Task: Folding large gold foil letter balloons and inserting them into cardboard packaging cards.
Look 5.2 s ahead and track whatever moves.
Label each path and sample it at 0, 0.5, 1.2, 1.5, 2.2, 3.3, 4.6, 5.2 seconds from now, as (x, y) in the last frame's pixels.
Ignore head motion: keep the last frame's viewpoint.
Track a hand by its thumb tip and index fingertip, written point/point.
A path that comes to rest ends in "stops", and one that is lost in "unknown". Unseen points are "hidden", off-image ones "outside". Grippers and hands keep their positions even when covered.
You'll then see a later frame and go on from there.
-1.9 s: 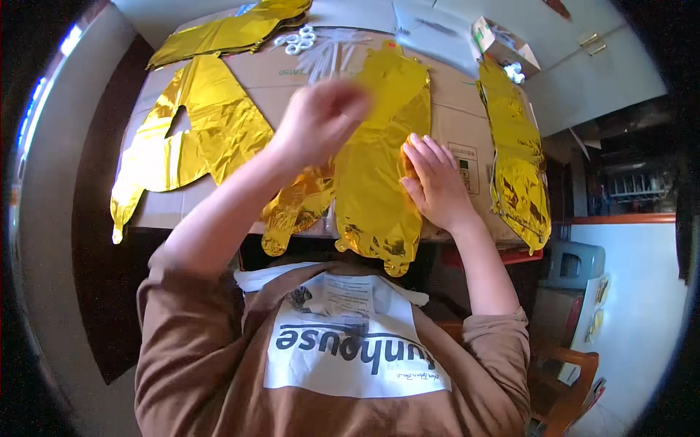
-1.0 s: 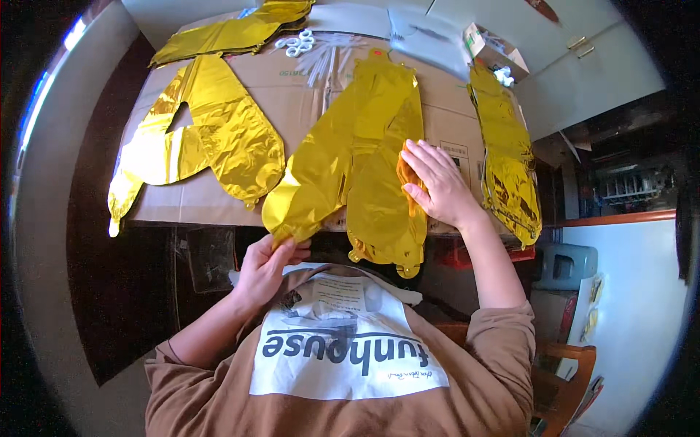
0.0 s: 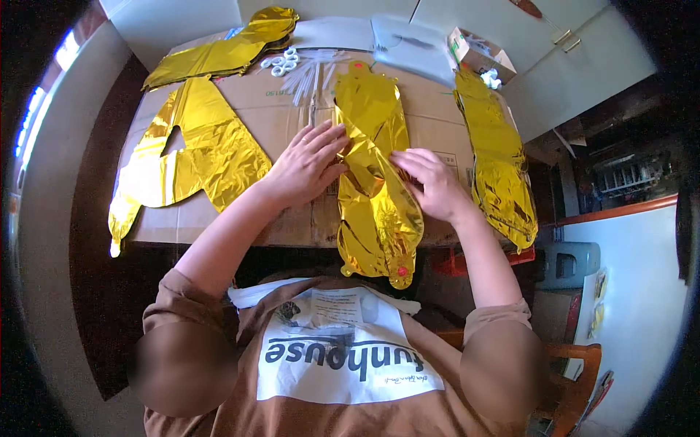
gold foil letter balloon bundle: (374, 175) (377, 170) (374, 171) (376, 169) (379, 168) (379, 165) stops
left hand: (338, 164)/(346, 136) (358, 169)/(353, 123) (357, 172)/(359, 123) (355, 167)/(357, 119) (345, 148)/(358, 120) (348, 167)/(355, 117) (345, 137)/(352, 100) (355, 163)/(354, 146)
right hand: (404, 180)/(395, 158) (391, 148)/(386, 125) (388, 145)/(385, 122) (388, 144)/(386, 122) (345, 240)/(339, 216) (394, 184)/(408, 178) (350, 244)/(345, 212) (350, 240)/(346, 211)

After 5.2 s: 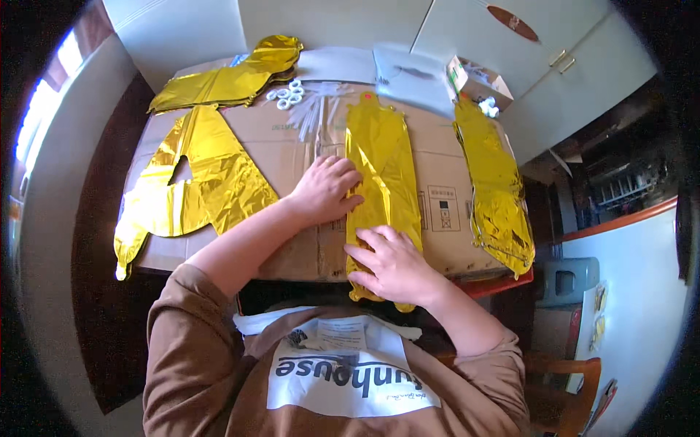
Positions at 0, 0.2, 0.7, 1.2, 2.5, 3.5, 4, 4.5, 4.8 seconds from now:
FALL printed packaging card: hidden hidden (334, 78) (328, 62) (309, 296) (281, 298) (278, 289) (269, 325) (266, 324)
left hand: (359, 199)/(358, 182) (356, 201)/(355, 180) (361, 194)/(359, 179) (333, 162)/(332, 141) (273, 265)/(284, 250) (221, 281)/(230, 273) (230, 269)/(240, 264) (253, 283)/(282, 261) (262, 279)/(281, 260)
right hand: (355, 275)/(351, 247) (354, 177)/(350, 162) (329, 83)/(332, 75) (331, 65)/(339, 68) (370, 270)/(363, 270) (326, 264)/(317, 260) (330, 250)/(321, 243) (271, 289)/(246, 282) (277, 289)/(256, 285)

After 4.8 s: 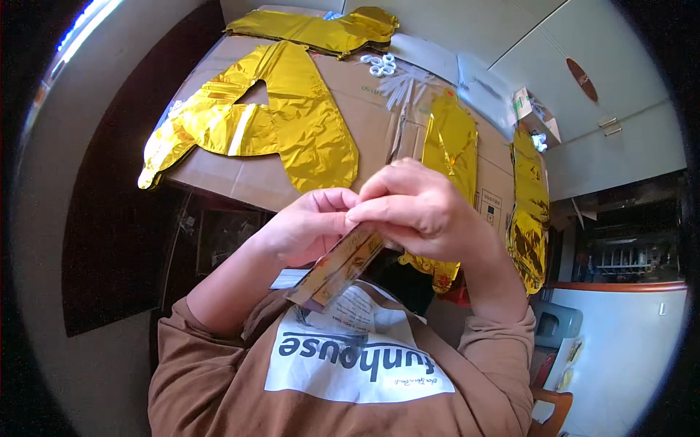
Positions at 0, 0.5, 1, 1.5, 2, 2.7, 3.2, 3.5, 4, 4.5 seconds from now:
gold foil letter balloon bundle: (451, 169) (451, 169) (451, 169) (451, 169) (451, 169) (451, 169) (428, 247) (427, 264) (429, 280) (461, 276)
FALL printed packaging card: (339, 265) (355, 285) (346, 298) (371, 284) (462, 188) (443, 182) (444, 202) (442, 221) (438, 234) (472, 229)
left hand: (348, 218)/(368, 206) (383, 261)/(397, 240) (377, 278)/(389, 269) (347, 265)/(353, 265) (203, 258)/(203, 255) (424, 194)/(437, 179) (422, 209)/(436, 191) (424, 221)/(439, 202) (424, 236)/(441, 217) (433, 222)/(447, 198)
right hand: (370, 230)/(357, 218) (401, 261)/(406, 251) (398, 275)/(406, 267) (425, 252)/(432, 248) (488, 152)/(485, 148) (469, 258)/(470, 267) (433, 279)/(423, 273) (440, 298)/(430, 282) (458, 284)/(448, 270) (488, 255)/(485, 250)

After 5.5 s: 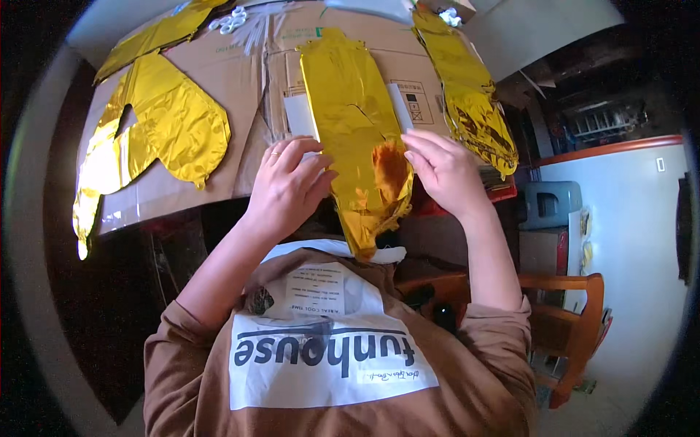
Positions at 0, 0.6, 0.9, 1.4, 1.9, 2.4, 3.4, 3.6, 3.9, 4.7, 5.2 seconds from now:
gold foil letter balloon bundle: (352, 131) (358, 123) (359, 116) (364, 112) (365, 117) (366, 121) (361, 83) (362, 82) (362, 85) (363, 84) (371, 85)
FALL printed packaging card: (350, 122) (349, 131) (351, 130) (354, 128) (355, 135) (356, 138) (351, 106) stops
left hand: (327, 174)/(325, 160) (338, 200)/(338, 184) (329, 193)/(334, 178) (327, 186)/(333, 167) (320, 190)/(332, 174) (320, 195)/(330, 184) (306, 164)/(326, 143) (310, 160)/(327, 140) (316, 125)/(318, 111) (344, 48)/(353, 36) (365, 128)/(351, 83)
right hand: (402, 162)/(403, 144) (404, 178)/(398, 152) (402, 173)/(398, 152) (402, 171)/(399, 152) (403, 177)/(400, 161) (407, 182)/(406, 170) (397, 166)/(399, 131) (363, 186)/(374, 135) (345, 197)/(345, 150) stops

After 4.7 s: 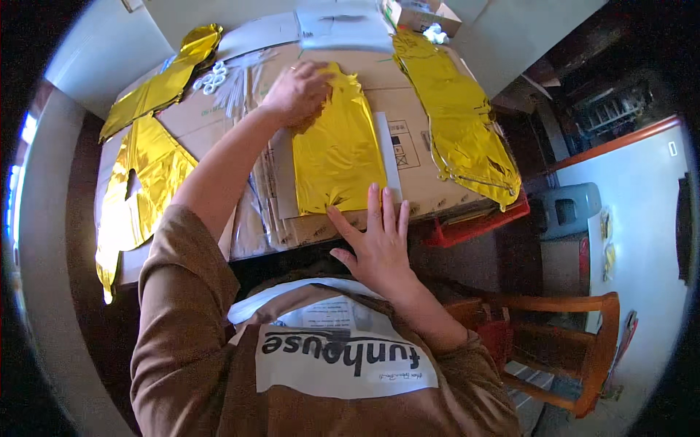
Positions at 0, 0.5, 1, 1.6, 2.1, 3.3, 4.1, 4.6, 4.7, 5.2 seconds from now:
gold foil letter balloon bundle: (338, 142) (344, 143) (343, 140) (343, 138) hidden (349, 141) (339, 150) (338, 154) stops
FALL printed packaging card: (337, 162) (337, 162) (337, 162) (344, 156) (346, 161) (440, 262) (337, 202) (334, 206) stops
left hand: (328, 94)/(336, 79) (352, 180)/(334, 134) (361, 184)/(340, 138) (360, 186)/(342, 138) unknown
right hand: (336, 251)/(332, 208) (340, 249)/(336, 208) (374, 225)/(384, 184) (389, 134)/(386, 112) (389, 129)/(388, 115) (480, 221)/(476, 223) (385, 205)/(399, 215) (382, 217)/(387, 233) (380, 214)/(383, 229) (385, 215)/(384, 223)

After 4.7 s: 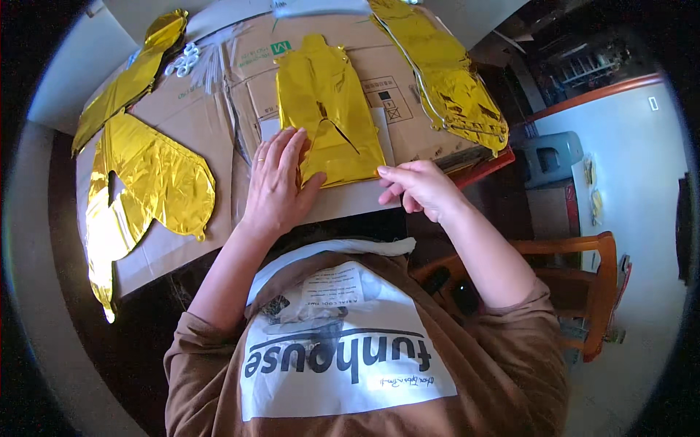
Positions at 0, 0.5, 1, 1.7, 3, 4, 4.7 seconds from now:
left hand: (316, 175)/(302, 131) (276, 176)/(272, 170) (295, 157)/(268, 122) (299, 152)/(270, 113) (292, 163)/(279, 121) (361, 142)/(376, 119) (341, 174)/(343, 123)
right hand: (379, 169)/(382, 184) (383, 169)/(383, 177) (379, 169)/(380, 177) (382, 169)/(378, 176) (386, 168)/(387, 164) (394, 163)/(397, 148) (396, 160)/(399, 144)

